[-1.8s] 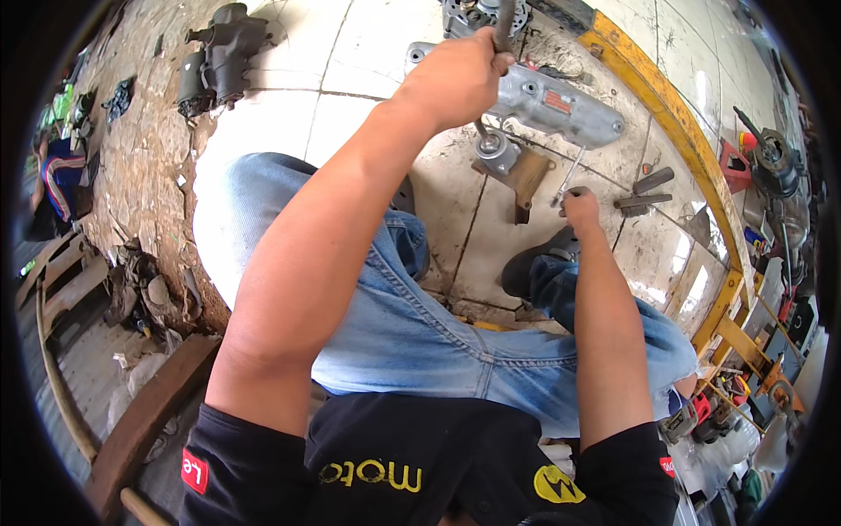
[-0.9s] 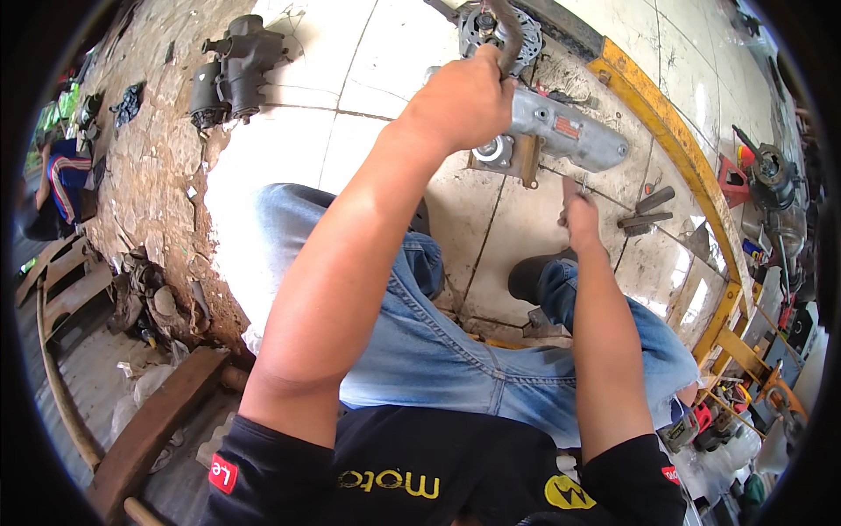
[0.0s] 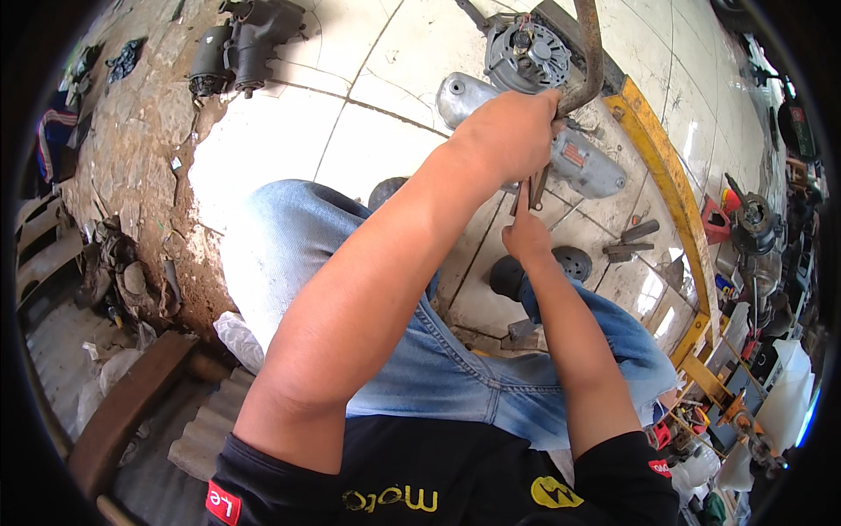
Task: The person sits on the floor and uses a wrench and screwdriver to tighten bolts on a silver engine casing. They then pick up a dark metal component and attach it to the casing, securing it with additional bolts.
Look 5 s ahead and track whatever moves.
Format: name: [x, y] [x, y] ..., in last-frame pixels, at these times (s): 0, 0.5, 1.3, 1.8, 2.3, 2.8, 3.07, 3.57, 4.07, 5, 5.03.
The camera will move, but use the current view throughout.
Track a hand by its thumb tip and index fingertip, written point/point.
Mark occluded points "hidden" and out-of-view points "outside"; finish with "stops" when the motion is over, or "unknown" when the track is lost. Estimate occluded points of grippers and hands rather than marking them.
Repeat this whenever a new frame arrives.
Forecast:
bent gear shift lever with metal base: [578, 97] [575, 104] [503, 164] [562, 94] [563, 106] [568, 114] [553, 115] [540, 170] [552, 175] [515, 167] [514, 167]
folded brown sandpaper strip: [519, 197] [532, 178] [520, 176] [532, 182] [532, 193] [534, 188] [529, 182] [531, 164] [530, 188] [531, 182] [526, 187]
left hand: [555, 124]/[542, 115] [560, 132]/[545, 120] [530, 98]/[517, 90] [541, 125]/[526, 115] [549, 133]/[533, 125] [554, 137]/[537, 128] [551, 138]/[532, 127] [551, 133]/[532, 124] [556, 129]/[538, 119] [517, 78]/[498, 76] [516, 78]/[497, 76]
right hand: [512, 229]/[528, 177] [530, 205]/[541, 155] [511, 212]/[532, 164] [523, 209]/[538, 157] [532, 222]/[537, 171] [537, 219]/[538, 168] [532, 221]/[534, 172] [535, 207]/[537, 158] [537, 215]/[536, 171] [527, 208]/[523, 185] [527, 211]/[521, 187]

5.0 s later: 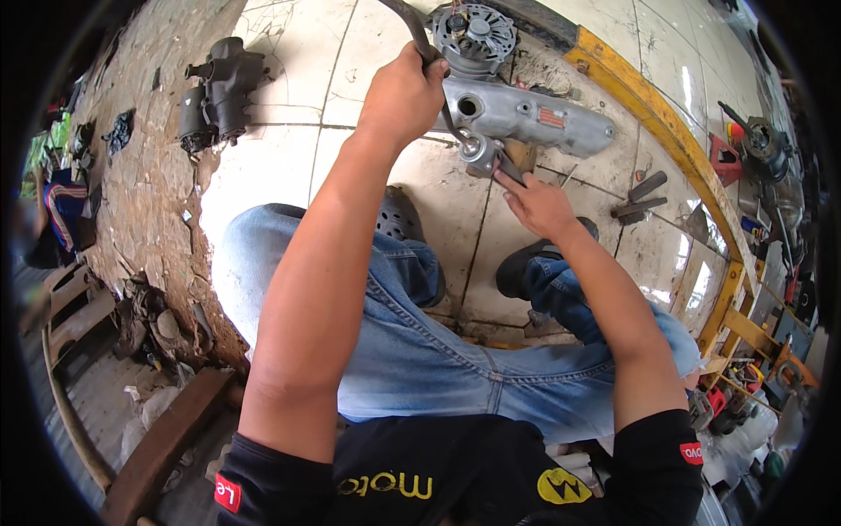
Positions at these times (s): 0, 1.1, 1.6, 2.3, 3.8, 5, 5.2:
folded brown sandpaper strip: [509, 168] [516, 166] [521, 145] [578, 137] [502, 156] [506, 187] [497, 182]
right hand: [515, 192]/[504, 169] [525, 185]/[513, 163] [520, 174]/[515, 151] [584, 154]/[580, 146] [479, 202]/[499, 164] [497, 184]/[495, 184] [485, 179]/[483, 184]

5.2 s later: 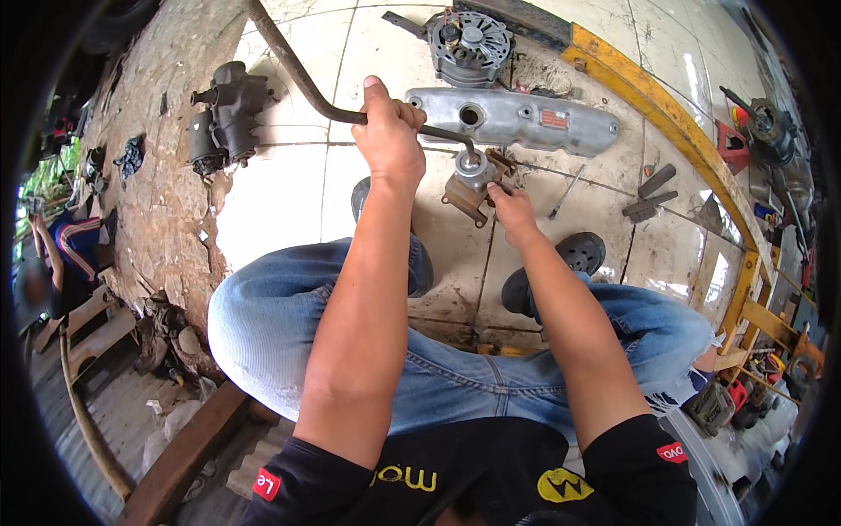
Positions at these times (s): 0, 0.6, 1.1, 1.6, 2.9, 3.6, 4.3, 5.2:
bent gear shift lever with metal base: [470, 159] [478, 163] [517, 130] [522, 143] [483, 129] [447, 86] [451, 83] [438, 84]
folded brown sandpaper strip: [503, 188] [500, 199] [553, 155] [560, 151] [565, 154] [548, 143] [476, 102] [477, 119]
left hand: [365, 80]/[386, 119] [380, 87]/[423, 112] [389, 130]/[420, 106] [433, 205]/[462, 205] [410, 111]/[397, 112] [400, 56]/[384, 60] [406, 57]/[370, 74] [384, 67]/[360, 83]
right hand: [491, 185]/[490, 191] [486, 191]/[484, 192] [538, 147]/[535, 145] [548, 145]/[549, 144] [577, 151]/[571, 152] [556, 142]/[550, 141] [478, 129]/[480, 98] [481, 154]/[482, 106]

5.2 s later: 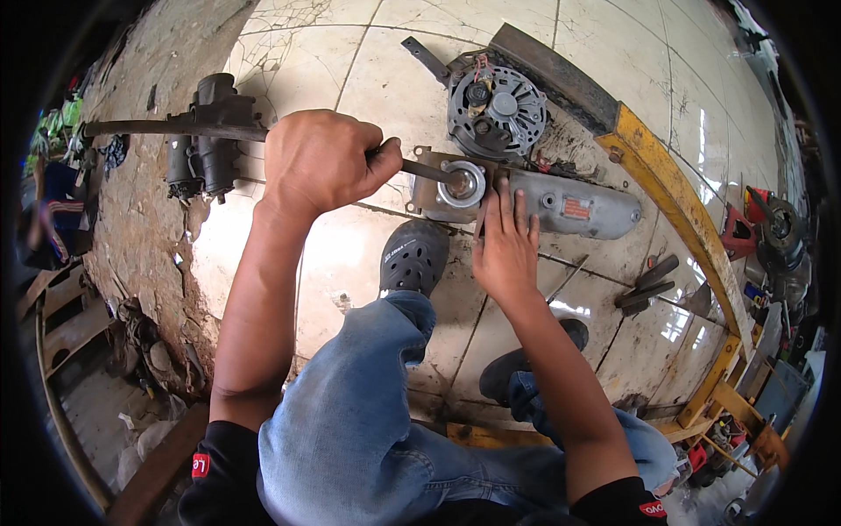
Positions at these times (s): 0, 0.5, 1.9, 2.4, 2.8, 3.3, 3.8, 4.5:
folded brown sandpaper strip: [489, 204] [493, 200] [492, 208] [491, 204] [494, 196] [484, 225] [504, 192] [492, 223]
left hand: [391, 146]/[357, 161] [440, 163]/[410, 179] [438, 161]/[412, 179] stops
right hand: [485, 244]/[498, 190] [473, 230]/[501, 178] [485, 242]/[497, 187] [482, 243]/[498, 185] [482, 233]/[500, 177] [477, 258]/[501, 198] [480, 238]/[505, 183] [479, 260]/[496, 219]

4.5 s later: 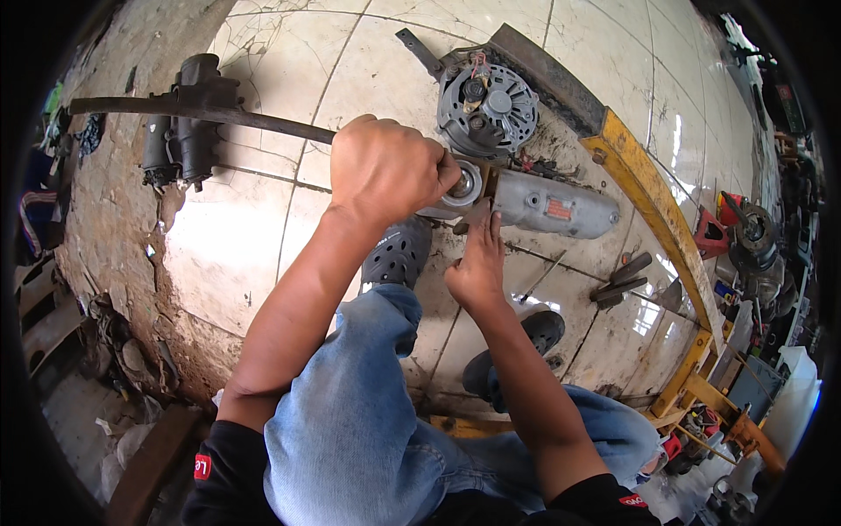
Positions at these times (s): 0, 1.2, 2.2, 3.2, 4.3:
folded brown sandpaper strip: [476, 216] [479, 202] [494, 198] [489, 186] [487, 186]
right hand: [462, 252]/[479, 212] [462, 238]/[485, 182] [475, 211]/[489, 193] [487, 196]/[475, 190] [475, 211]/[486, 184]

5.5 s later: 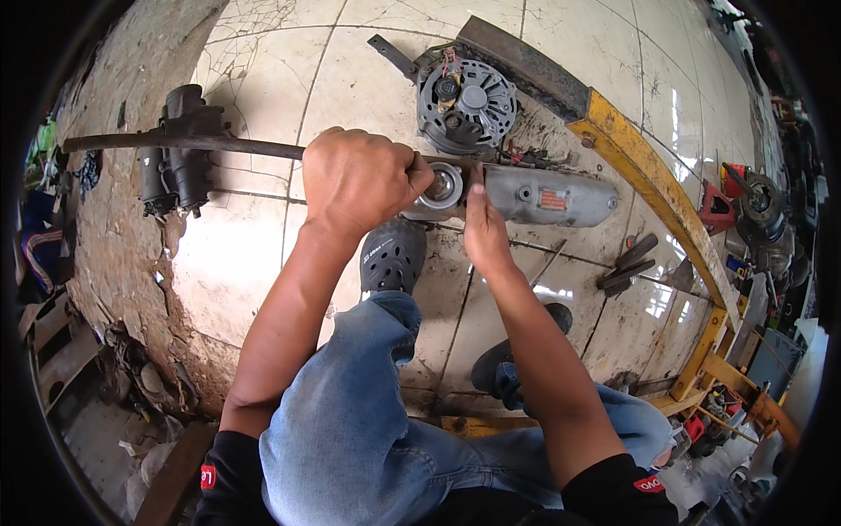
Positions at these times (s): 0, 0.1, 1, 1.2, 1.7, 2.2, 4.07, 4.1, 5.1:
bent gear shift lever with metal base: [442, 184] [443, 181] [437, 192] [442, 189] [443, 189] [442, 190] [446, 188] [447, 190] [327, 114]
folded brown sandpaper strip: [473, 180] [473, 182] [474, 298] stops
thin silver metal tool: [548, 263] [548, 263] [548, 263] [541, 280] [532, 269] [545, 157] [521, 185] [521, 185] [532, 230]
left hand: [416, 156]/[388, 176] [418, 155]/[388, 176] [415, 162]/[388, 178] [418, 160]/[393, 175] [417, 157]/[391, 174] [420, 156]/[393, 174] [423, 160]/[401, 171] [420, 160]/[398, 171] [298, 95]/[270, 118]
right hand: [477, 195]/[478, 174] [477, 197]/[480, 175] [541, 255]/[547, 266] [541, 253]/[551, 260] [541, 251]/[540, 258] [524, 154]/[518, 157] [521, 176]/[521, 177] [527, 174]/[526, 176] [542, 225]/[534, 230]

